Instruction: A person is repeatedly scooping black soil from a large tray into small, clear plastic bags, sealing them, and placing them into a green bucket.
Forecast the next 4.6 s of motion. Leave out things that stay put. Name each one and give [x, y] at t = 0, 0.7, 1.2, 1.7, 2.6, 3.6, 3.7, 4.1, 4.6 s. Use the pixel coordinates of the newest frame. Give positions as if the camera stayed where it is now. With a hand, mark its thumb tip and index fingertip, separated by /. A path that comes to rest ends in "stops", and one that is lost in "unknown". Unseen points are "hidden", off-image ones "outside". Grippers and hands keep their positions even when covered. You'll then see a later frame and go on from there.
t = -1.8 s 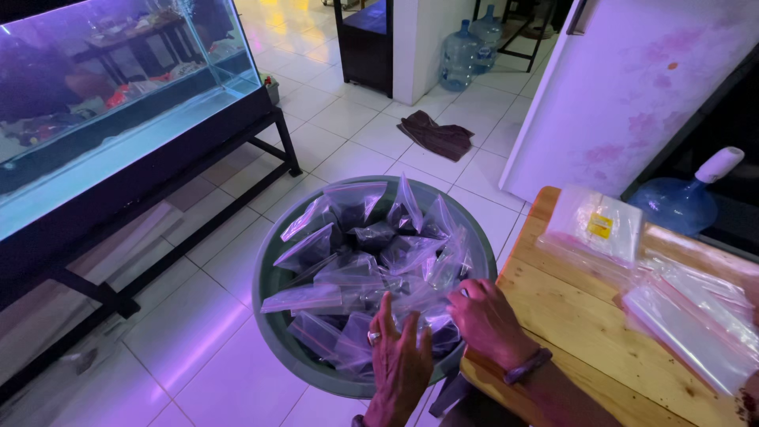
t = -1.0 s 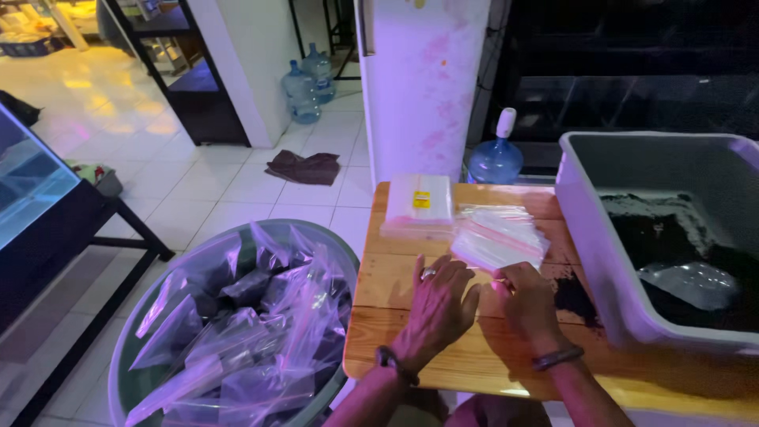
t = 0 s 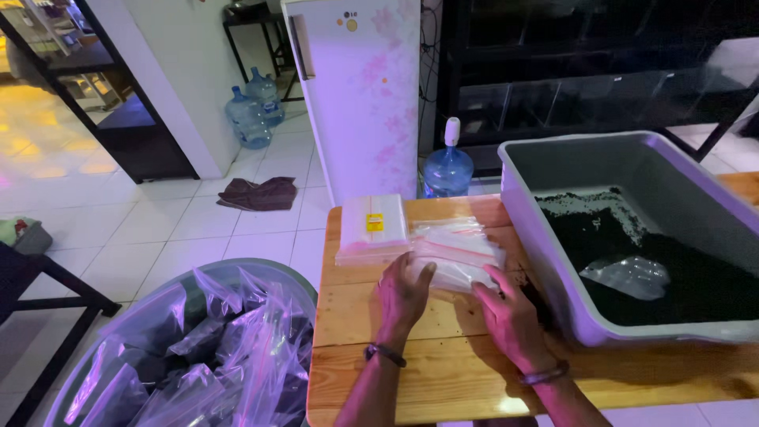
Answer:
clear zip plastic bag: [457, 268] [458, 261] [461, 238] [445, 272] [458, 274] [470, 260] [484, 279] [533, 287] [568, 289]
left hand: [432, 265]/[414, 257] [446, 276]/[431, 254] [414, 263]/[385, 244] [476, 300]/[465, 297] [472, 292]/[466, 295] [468, 288]/[478, 272] [460, 288]/[467, 288] [521, 275]/[514, 266] [553, 266]/[539, 261]
right hand: [480, 297]/[473, 284] [467, 265]/[471, 283] [507, 247]/[497, 236] [473, 305]/[463, 300] [460, 303]/[461, 307] [511, 266]/[506, 247] [525, 262]/[519, 255] [566, 253]/[554, 240] [634, 300]/[631, 281]

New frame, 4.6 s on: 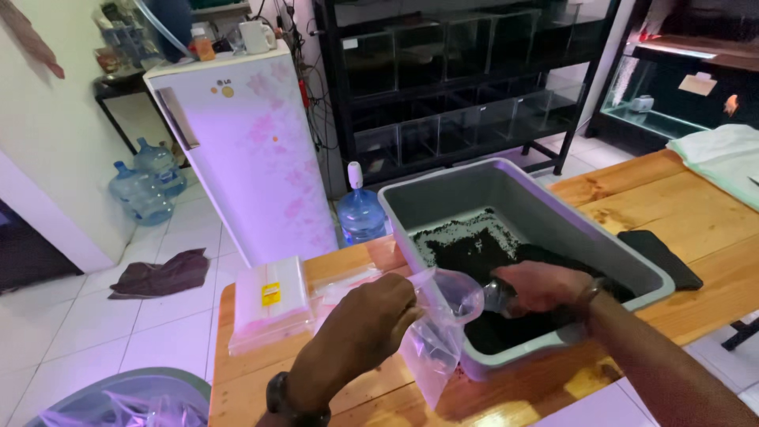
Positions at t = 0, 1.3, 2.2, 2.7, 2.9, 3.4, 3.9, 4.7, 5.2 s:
clear zip plastic bag: [436, 332] [449, 340] [457, 332] [438, 330] [439, 333] [441, 336] [441, 329] stops
clear cut-bottle scoop: [498, 297] [512, 273] [462, 238] [506, 251] [486, 292] [489, 290] [501, 234] [501, 241] [496, 282]
left hand: [420, 313]/[407, 311] [432, 292]/[430, 292] [435, 270]/[435, 273] [426, 287]/[423, 286] [430, 290]/[428, 290] [436, 298]/[436, 296] [439, 289]/[442, 286] [438, 291]/[440, 288] [440, 295]/[442, 294]
right hand: [512, 315]/[507, 297] [516, 291]/[498, 258] [479, 232]/[450, 229] [517, 271]/[503, 236] [485, 298]/[473, 287] [499, 311]/[474, 288] [524, 266]/[495, 219] [533, 230]/[491, 220] [499, 295]/[488, 291]

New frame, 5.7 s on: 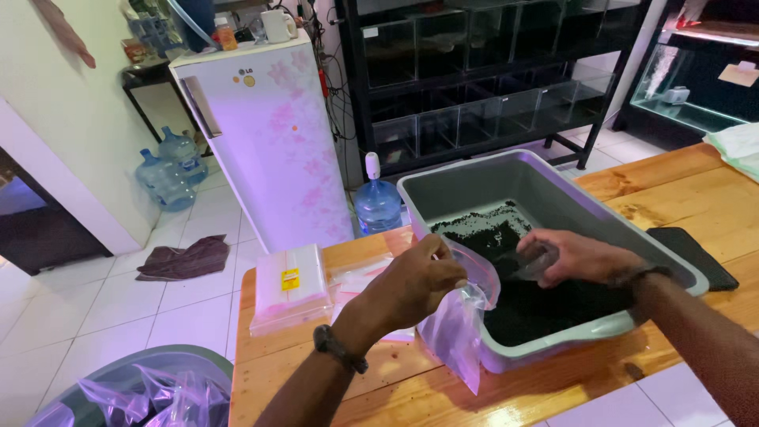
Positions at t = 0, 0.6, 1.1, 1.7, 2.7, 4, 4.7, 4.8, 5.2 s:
clear cut-bottle scoop: [527, 261] [516, 234] [498, 237] [509, 297] [531, 246] [559, 252] [518, 268] [518, 259] [522, 236]
left hand: [458, 285]/[462, 283] [459, 283]/[463, 281] [460, 291]/[463, 287] [459, 294]/[463, 291] [456, 299]/[462, 291] [450, 304]/[453, 302] [454, 303]/[455, 303] [453, 303]/[453, 303] [457, 300]/[461, 298]
right hand: [543, 285]/[519, 256] [535, 268]/[515, 215] [526, 263]/[491, 219] [522, 308]/[488, 285] [552, 280]/[523, 236] [562, 249]/[562, 243] [533, 293]/[508, 263] [536, 288]/[513, 251] [546, 266]/[514, 224]

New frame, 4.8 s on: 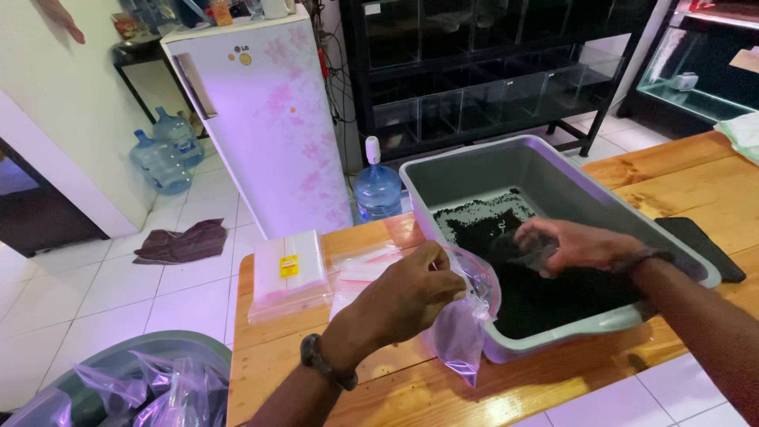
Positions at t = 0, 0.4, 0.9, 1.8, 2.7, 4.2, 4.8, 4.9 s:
clear cut-bottle scoop: [522, 249] [530, 226] [488, 244] [523, 230] [532, 240] [506, 278] [522, 262] [529, 255]
right hand: [540, 279]/[517, 240] [554, 258]/[521, 213] [542, 237]/[473, 243] [532, 226]/[532, 216] [537, 225]/[520, 228] [487, 285]/[495, 287] [529, 249]/[511, 248] [537, 245]/[518, 243]

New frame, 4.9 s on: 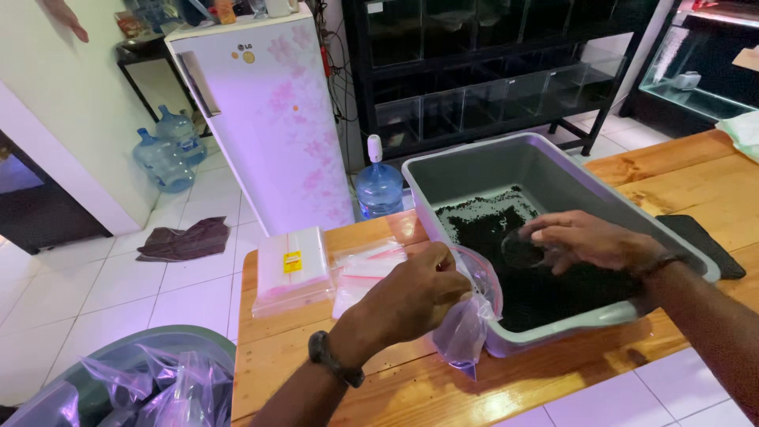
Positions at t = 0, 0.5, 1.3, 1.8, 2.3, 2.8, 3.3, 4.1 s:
clear cut-bottle scoop: [530, 248] [510, 225] [521, 217] [532, 268] [549, 243] [506, 229] [480, 241] [508, 275]
right hand: [537, 238]/[519, 237] [512, 209]/[504, 205] [526, 216]/[522, 177] [527, 279]/[524, 269] [557, 235]/[546, 232] [508, 210]/[504, 209] [479, 265]/[471, 205] [499, 284]/[494, 279]

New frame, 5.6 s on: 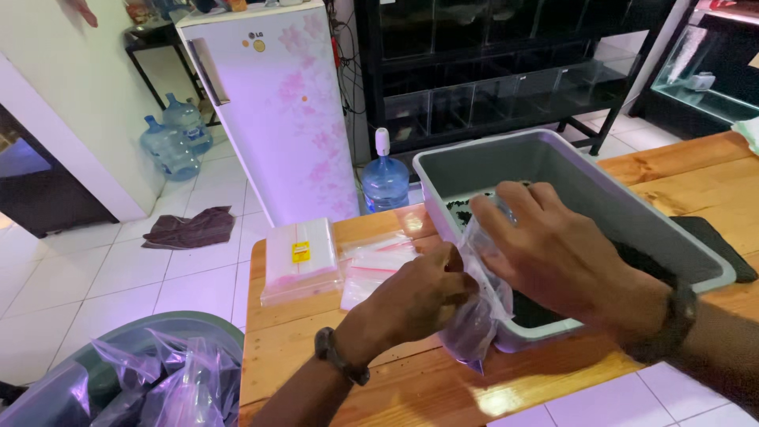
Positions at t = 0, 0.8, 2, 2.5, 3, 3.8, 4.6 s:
clear zip plastic bag: [476, 314] [474, 308] [476, 318] [477, 315] [465, 309] [465, 300] [381, 357]
clear cut-bottle scoop: [487, 231] [495, 248] [499, 238] [524, 224] [522, 258] stops
left hand: [467, 298]/[473, 296] [470, 302]/[468, 298] [467, 295]/[475, 293] [468, 297]/[472, 295] [440, 267]/[442, 246] [418, 263]/[418, 264] [359, 373]/[348, 329]
right hand: [485, 246]/[480, 205] [493, 260]/[491, 233] [492, 242]/[499, 197] [519, 234]/[537, 177] [536, 303]/[550, 272] [528, 294]/[518, 284] [419, 348]/[414, 315]

